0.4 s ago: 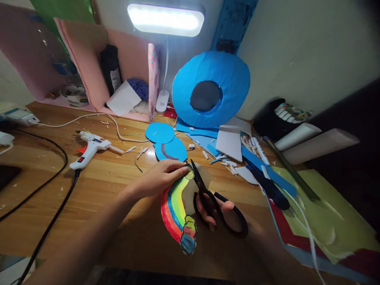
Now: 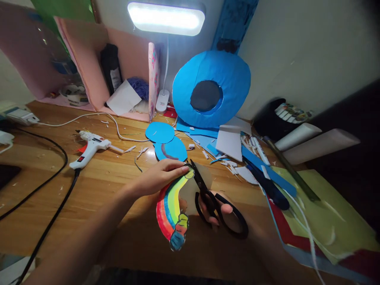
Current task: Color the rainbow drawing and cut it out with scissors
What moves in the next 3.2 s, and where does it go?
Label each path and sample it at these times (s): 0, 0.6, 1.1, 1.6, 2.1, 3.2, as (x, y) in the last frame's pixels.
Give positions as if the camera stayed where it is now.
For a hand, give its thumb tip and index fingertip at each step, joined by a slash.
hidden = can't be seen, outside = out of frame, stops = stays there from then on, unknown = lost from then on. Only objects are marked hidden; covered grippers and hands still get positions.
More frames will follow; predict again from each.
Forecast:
rainbow paper drawing: (170, 206) (168, 192) (163, 199) (153, 194) (147, 196) (168, 205)
black scissors: (208, 198) (207, 196) (202, 197) (204, 200) (200, 203) (210, 186)
left hand: (191, 169)/(189, 181) (187, 158)/(176, 171) (192, 168)/(175, 178) (189, 171)/(171, 178) (184, 178)/(168, 187) (197, 194)/(192, 185)
right hand: (230, 207)/(205, 215) (225, 205)/(199, 210) (224, 200)/(196, 212) (221, 206)/(198, 212) (219, 203)/(196, 221) (195, 195)/(195, 191)

